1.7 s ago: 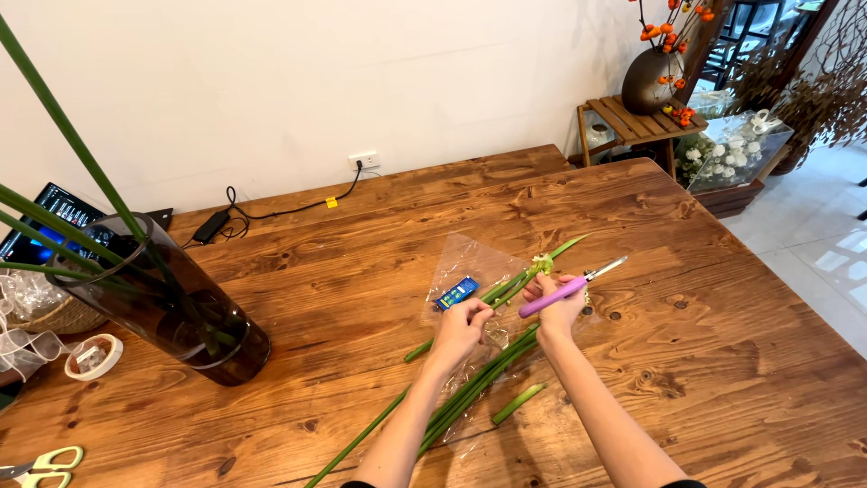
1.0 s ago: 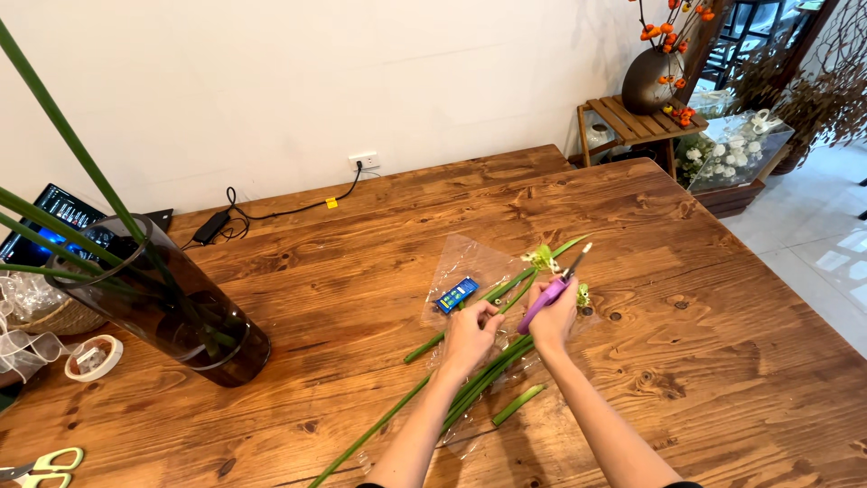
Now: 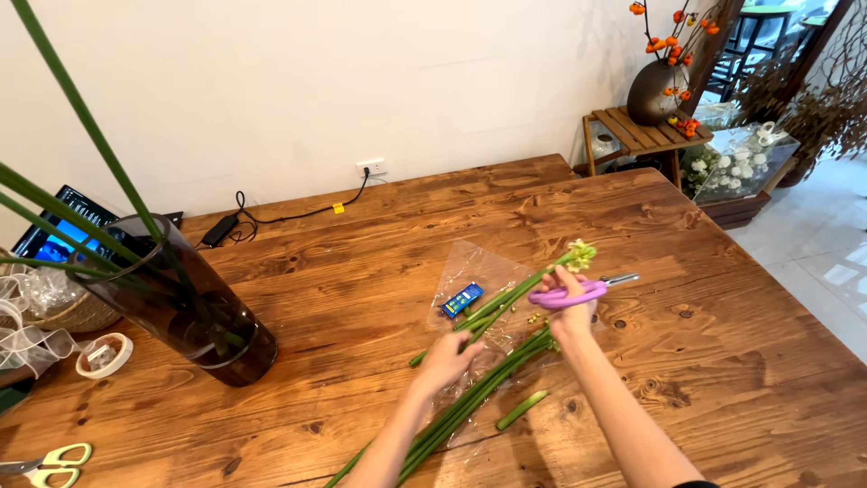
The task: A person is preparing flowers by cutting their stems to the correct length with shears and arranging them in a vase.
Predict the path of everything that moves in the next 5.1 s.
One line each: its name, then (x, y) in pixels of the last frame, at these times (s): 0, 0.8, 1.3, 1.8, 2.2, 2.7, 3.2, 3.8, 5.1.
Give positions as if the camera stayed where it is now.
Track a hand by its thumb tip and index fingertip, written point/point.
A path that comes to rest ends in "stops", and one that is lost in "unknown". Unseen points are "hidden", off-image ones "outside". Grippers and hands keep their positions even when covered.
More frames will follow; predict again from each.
purple-handled shears: (583, 291) (536, 365) (529, 391) (492, 420) (497, 396) (499, 392) (502, 388) (507, 395) (509, 393)
long flower stem with green bud and white florets: (458, 347) (419, 247) (411, 208) (377, 173) (350, 178) (416, 165) (443, 169) (452, 177) (472, 161)
left hand: (484, 344)/(478, 347) (431, 264)/(425, 272) (421, 214)/(424, 233) (409, 208)/(422, 224) (401, 221)/(416, 234) (445, 218)/(446, 240) (466, 250)/(465, 240) (479, 246)/(473, 240) (487, 248)/(481, 247)
right hand: (555, 266)/(573, 272) (527, 333)/(521, 347) (527, 354)/(505, 379) (501, 375)/(460, 417) (512, 358)/(470, 392) (515, 354)/(471, 385) (518, 351)/(476, 381) (526, 357)/(480, 386) (493, 362)/(490, 386)

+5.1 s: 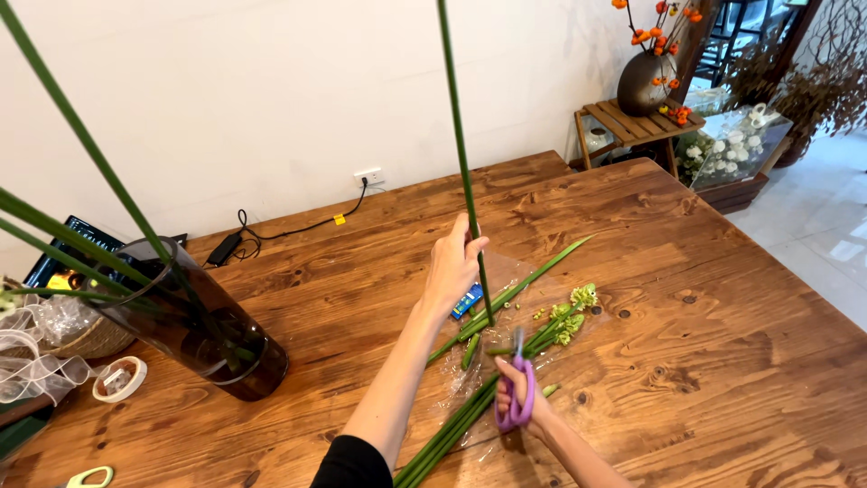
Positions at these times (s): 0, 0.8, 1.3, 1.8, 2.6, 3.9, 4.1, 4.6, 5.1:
purple-handled shears: (516, 382) (413, 371) (361, 388) (395, 371) (381, 364) (410, 374) (404, 377) (412, 377) (416, 379)
long flower stem with green bud and white florets: (462, 156) (164, 220) outside outside outside outside outside outside outside
left hand: (483, 240)/(477, 240) (320, 272)/(326, 282) outside outside outside (7, 180)/(33, 182) outside/(23, 199) (38, 204)/(60, 197) (72, 235)/(55, 205)
right hand: (498, 353)/(496, 377) (386, 369)/(399, 364) (333, 387)/(346, 384) (370, 363)/(380, 366) (356, 357)/(366, 360) (386, 361)/(393, 365) (382, 365)/(388, 370) (389, 364)/(393, 366) (395, 366)/(402, 368)

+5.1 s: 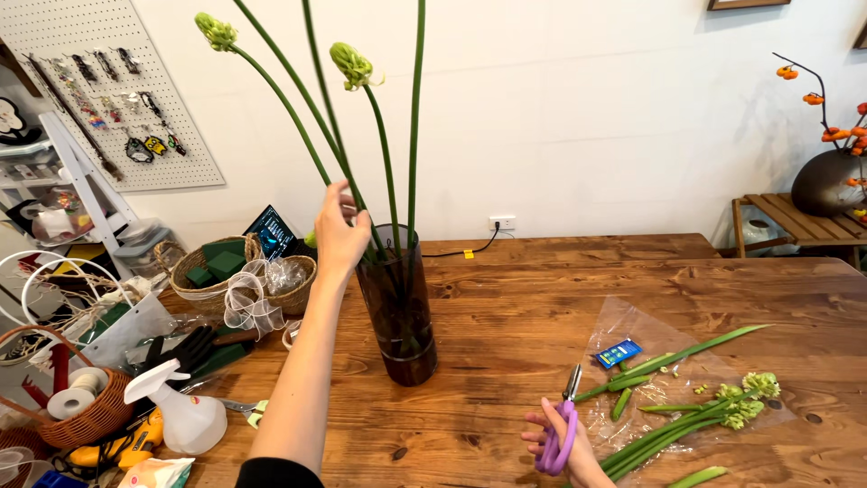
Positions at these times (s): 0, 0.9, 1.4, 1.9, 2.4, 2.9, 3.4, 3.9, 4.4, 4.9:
purple-handled shears: (562, 422) (685, 443) (609, 336) (586, 350) (595, 362) (604, 373) (612, 376) (616, 382) (658, 414) (725, 481)
long flower stem with green bud and white florets: (344, 169) (421, 132) (421, 132) (392, 132) (384, 143) (354, 130) stops
curved flower stem with green bud: hidden hidden hidden hidden hidden hidden hidden hidden (581, 482) (587, 451)
short flower stem with green bud: (393, 214) (393, 214) (393, 214) (393, 214) (393, 214) (406, 204) (409, 200) (415, 201) (438, 205) (438, 205)
left hand: (364, 216)/(359, 193) (598, 346)/(602, 348) (374, 184)/(361, 189) (390, 178)/(367, 164) (380, 188)/(385, 196) (393, 208)/(373, 179) (400, 188)/(395, 197) (402, 197)/(394, 189) (524, 382)/(530, 388) (583, 466)/(569, 464)
right hand: (544, 401)/(547, 407) (664, 419)/(667, 420) (585, 325)/(585, 325) (560, 354)/(559, 354) (571, 358)/(572, 355) (585, 358)/(587, 358) (589, 361)/(589, 360) (595, 365)/(592, 368) (636, 391)/(634, 396) (699, 454)/(698, 458)

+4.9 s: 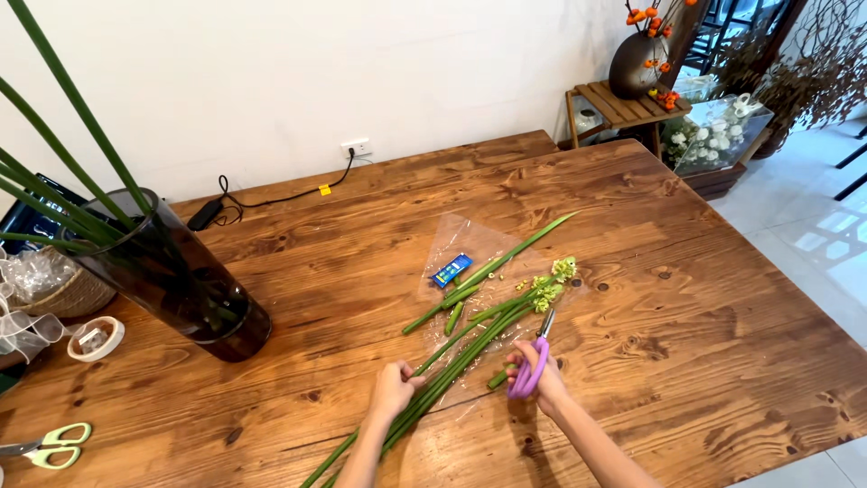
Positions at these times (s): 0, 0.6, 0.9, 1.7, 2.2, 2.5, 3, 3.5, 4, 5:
purple-handled shears: (534, 358) (548, 327) (535, 313) (547, 281) (545, 272) (554, 259) (526, 299) (496, 361) (483, 336) (499, 333)
curved flower stem with green bud: (423, 367) (455, 363) (475, 343) (467, 299) (472, 286) (463, 293) (431, 192) (422, 138) (426, 138) (437, 120)
left hand: (426, 379)/(414, 381) (437, 375)/(439, 392) (449, 353)/(452, 376) (427, 326)/(433, 350) (431, 331)/(429, 347) (419, 356)/(403, 363) (429, 233)/(421, 232) (433, 148)/(439, 161) (446, 181)/(450, 192) (448, 186)/(450, 193)
right hand: (513, 342)/(515, 344) (532, 314)/(532, 314) (522, 299)/(522, 298) (524, 258)/(538, 264) (521, 247)/(537, 252) (527, 235)/(538, 239) (533, 262)/(511, 271) (505, 326)/(459, 359) (501, 296)/(450, 328) (483, 302)/(484, 329)

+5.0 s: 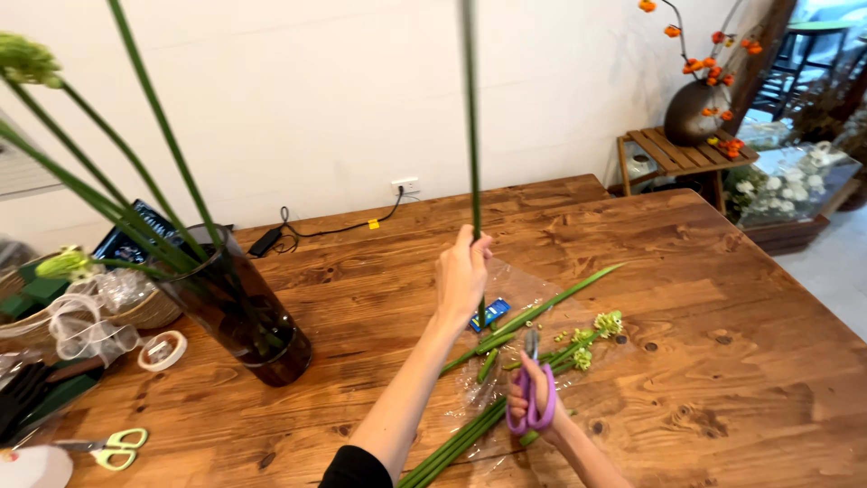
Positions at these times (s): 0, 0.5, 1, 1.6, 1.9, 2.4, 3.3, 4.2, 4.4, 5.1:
purple-handled shears: (531, 386) (493, 325) (395, 345) (369, 349) (372, 340) (400, 351) (402, 348) (402, 342) (398, 336) (407, 344)
curved flower stem with green bud: (474, 176) (477, 139) outside outside outside (21, 58) (179, 120) (187, 159) (197, 161) (183, 165)
left hand: (484, 236)/(486, 243) (466, 289)/(465, 286) outside/(29, 241) outside outside outside (180, 133)/(182, 137) (175, 166)/(186, 162) (184, 157)/(190, 164) (174, 168)/(179, 175)
right hand: (517, 352)/(516, 380) (466, 317)/(472, 317) (363, 351)/(377, 339) (341, 345)/(353, 339) (346, 334)/(357, 331) (378, 340)/(388, 337) (379, 338)/(389, 337) (379, 331)/(389, 330) (374, 323)/(383, 325) (384, 332)/(393, 331)

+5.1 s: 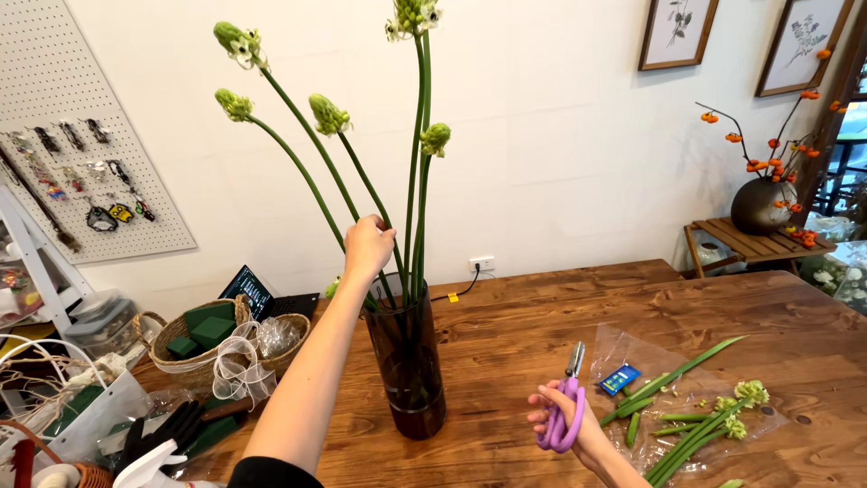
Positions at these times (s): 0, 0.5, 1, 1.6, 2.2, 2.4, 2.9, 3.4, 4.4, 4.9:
purple-handled shears: (566, 401) (595, 353) (687, 339) (758, 397) (564, 352) (548, 364) (575, 362) (573, 361) (694, 432) outside
long flower stem with green bud and white florets: (412, 183) (412, 183) (412, 183) (412, 183) (408, 192) (407, 194) (370, 203) (378, 200) (382, 233) hidden
left hand: (389, 229)/(387, 235) (356, 247)/(375, 243) (502, 275)/(509, 282) (456, 283)/(455, 283) (410, 258)/(390, 255) (413, 253)/(400, 254) (388, 258)/(383, 268) (390, 261)/(387, 268) outside outside
right hand: (543, 387)/(548, 388) (571, 340)/(573, 338) (656, 334)/(660, 331) (721, 389)/(719, 389) (536, 345)/(542, 343) (520, 358)/(527, 354) (547, 353)/(553, 352) (545, 350)/(549, 351) (663, 408)/(663, 418) (721, 482)/outside

